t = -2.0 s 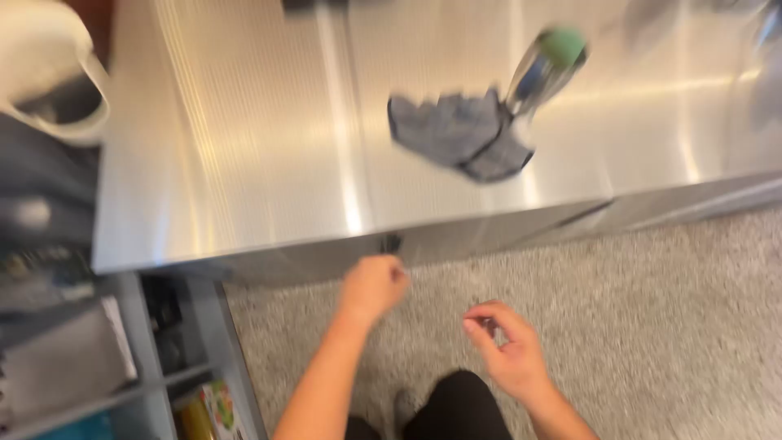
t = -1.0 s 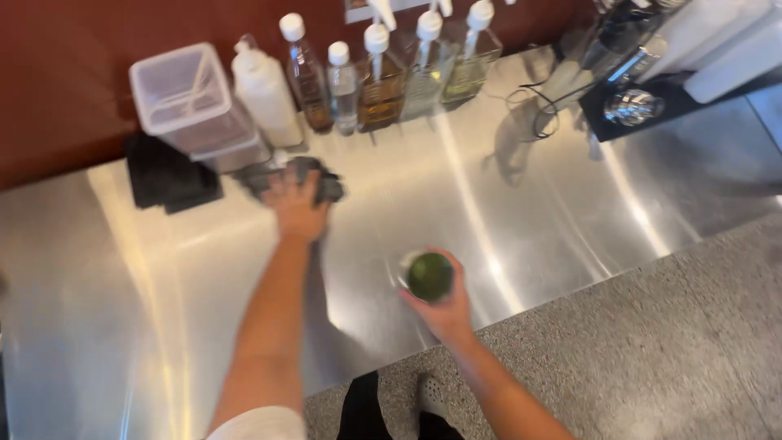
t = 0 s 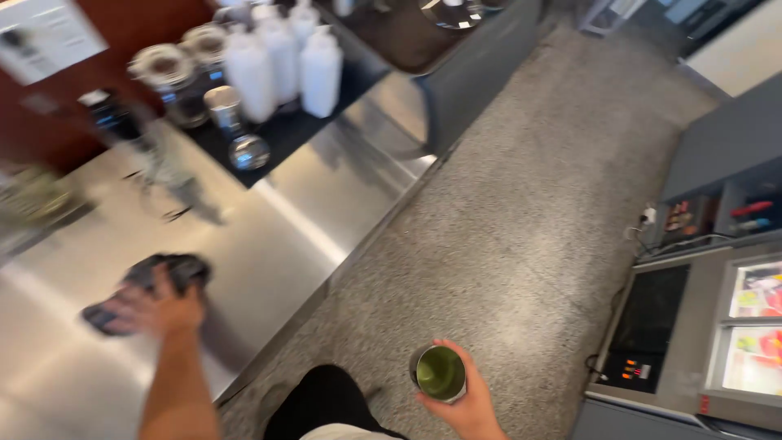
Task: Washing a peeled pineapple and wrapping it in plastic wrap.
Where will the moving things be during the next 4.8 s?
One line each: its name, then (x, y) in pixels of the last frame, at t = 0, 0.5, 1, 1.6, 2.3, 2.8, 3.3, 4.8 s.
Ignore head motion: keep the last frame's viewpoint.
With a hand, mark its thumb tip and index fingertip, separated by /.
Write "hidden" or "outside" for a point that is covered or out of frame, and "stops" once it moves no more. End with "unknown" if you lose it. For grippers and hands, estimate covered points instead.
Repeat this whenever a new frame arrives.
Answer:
metal shaker cup with green interior: (439, 373) (579, 202) (655, 87) outside outside outside stops
left hand: (197, 283)/(158, 265) (452, 226)/(452, 214) (647, 97)/(663, 71) outside outside outside outside outside
right hand: (420, 393)/(444, 339) (557, 214)/(582, 193) (635, 108)/(652, 98) (631, 44)/(631, 42) outside outside outside outside

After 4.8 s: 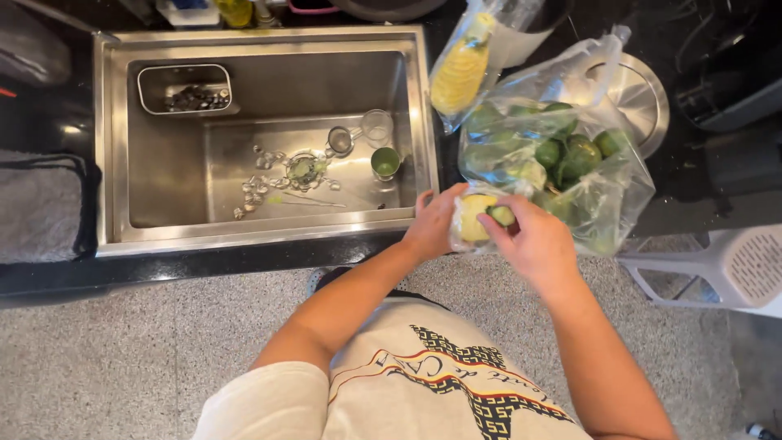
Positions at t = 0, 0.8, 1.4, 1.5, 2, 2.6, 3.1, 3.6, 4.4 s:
peeled spiral-cut pineapple: (481, 216) (391, 159) (384, 193) (389, 193) (440, 198) (423, 156) (280, 97) (315, 126) (300, 77)
small clear plastic bag: (474, 220) (340, 165) (300, 163) (321, 154) (690, 39) (639, 12) stops
left hand: (472, 248)/(462, 187) (300, 178)/(300, 155) (239, 160)/(244, 143) (272, 140)/(279, 119) (651, 25)/outside (380, 200)/(363, 128) (231, 84)/(238, 85) (313, 11)/(315, 3) (261, 74)/(299, 80)
right hand: (481, 219)/(497, 200) (429, 162)/(445, 153) (414, 197)/(430, 190) (417, 200)/(432, 192) (450, 213)/(471, 203) (423, 166)/(436, 148) (293, 86)/(306, 79) (333, 112)/(348, 111) (319, 56)/(329, 63)

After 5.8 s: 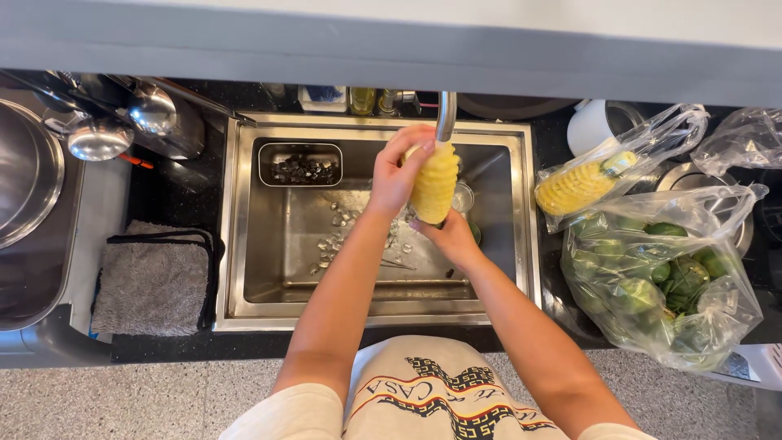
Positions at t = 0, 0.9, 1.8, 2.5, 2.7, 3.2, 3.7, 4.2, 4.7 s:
peeled spiral-cut pineapple: (433, 181) (434, 176) (417, 184) (423, 160) (426, 164) (435, 166) (429, 171) (421, 160) (404, 163)
left hand: (431, 149)/(433, 138) (430, 137)/(435, 132) (380, 151)/(429, 145) (426, 150)/(400, 133) (421, 145)/(413, 135) (413, 127)/(421, 123) (408, 143)/(435, 142) (434, 166)/(395, 134) (404, 148)/(377, 136)
right hand: (412, 226)/(415, 208) (423, 217)/(427, 195) (427, 237)/(431, 238) (420, 201)/(444, 150) (429, 193)/(439, 159) (431, 196)/(440, 173) (448, 182)/(425, 188) (448, 172)/(435, 178) (419, 164)/(429, 153)

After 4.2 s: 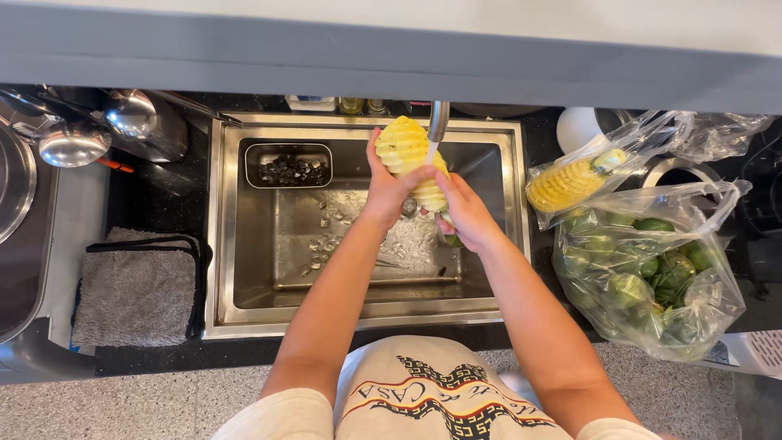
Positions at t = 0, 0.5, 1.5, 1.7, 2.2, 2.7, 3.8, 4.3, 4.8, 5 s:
peeled spiral-cut pineapple: (413, 163) (396, 166) (408, 163) (425, 169) (428, 172) (423, 155) (436, 164) (427, 154) (426, 154) (419, 150)
left hand: (427, 168)/(386, 136) (396, 150)/(368, 137) (394, 134)/(384, 115) (401, 139)/(392, 121) (428, 149)/(414, 121) (423, 155)/(393, 136) (458, 145)/(438, 108) (409, 128)/(408, 127) (420, 115)/(410, 102) (388, 113)/(422, 117)
right hand: (441, 174)/(427, 180) (412, 166)/(421, 155) (419, 177)/(422, 139) (408, 155)/(416, 132) (450, 143)/(416, 143) (451, 136)/(421, 143) (457, 139)/(419, 126) (444, 140)/(415, 128) (436, 166)/(453, 140) (420, 206)/(441, 150)

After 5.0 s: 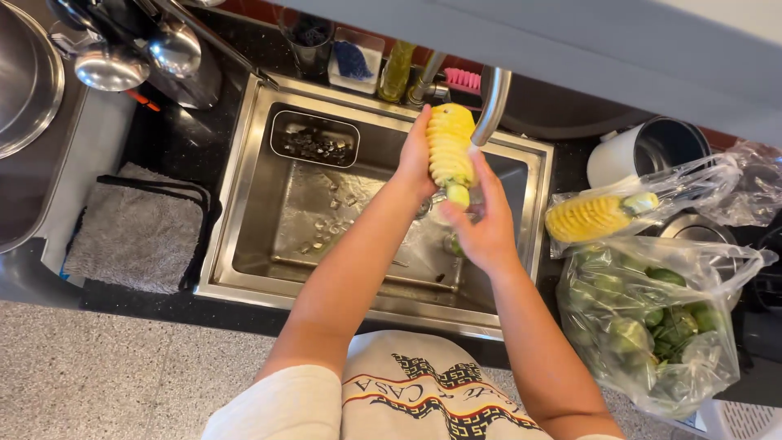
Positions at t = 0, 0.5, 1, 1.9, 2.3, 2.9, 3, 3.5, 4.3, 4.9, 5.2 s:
peeled spiral-cut pineapple: (450, 149) (433, 180) (436, 185) (451, 185) (472, 186) (439, 187) (456, 182) (472, 180) (479, 177) (477, 204) (471, 229)
left hand: (427, 105)/(460, 116) (412, 161)/(414, 177) (412, 171)/(418, 173) (433, 163)/(436, 167) (466, 185)/(446, 157) (419, 168)/(435, 187) (426, 161)/(428, 177) (494, 159)/(485, 144) (477, 135)/(479, 141) (470, 176)/(462, 176) (427, 129)/(416, 122)
right hand: (443, 205)/(475, 152) (433, 174)/(440, 160) (434, 185)/(439, 161) (454, 184)/(464, 161) (476, 193)/(480, 179) (426, 191)/(448, 167) (449, 183)/(468, 169) (499, 181)/(473, 167) (509, 181)/(485, 164) (479, 204)/(494, 196) (474, 230)/(491, 222)

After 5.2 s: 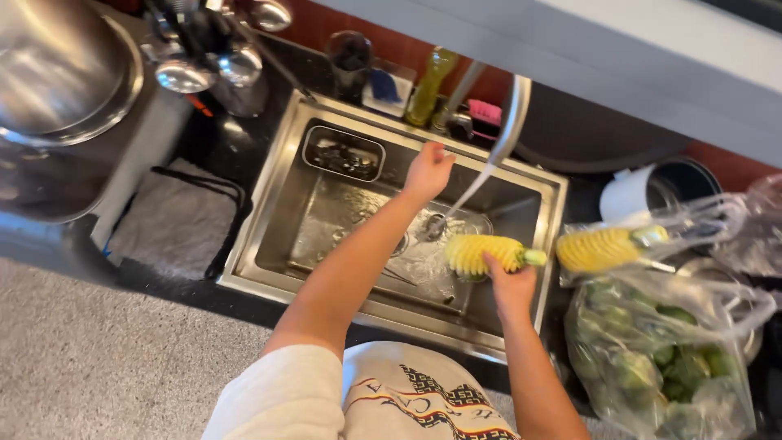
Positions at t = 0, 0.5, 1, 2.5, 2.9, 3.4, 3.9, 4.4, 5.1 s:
peeled spiral-cut pineapple: (486, 254) (480, 264) (496, 257) (579, 270) (493, 275) (409, 248) (444, 248) (486, 210) (376, 247)
left hand: (451, 157)/(440, 150) (476, 125)/(476, 122) (470, 177)/(477, 188) (544, 227)/(539, 218) (474, 268)/(445, 253) (431, 268)/(407, 246) (348, 218)/(381, 164) (409, 257)/(400, 209) (347, 249)/(382, 194)
right hand: (489, 255)/(507, 249) (479, 266)/(506, 251) (490, 266)/(523, 245) (538, 292)/(624, 272) (466, 287)/(493, 257) (394, 267)/(419, 236) (391, 258)/(471, 221) (489, 220)/(486, 163) (357, 241)/(391, 213)

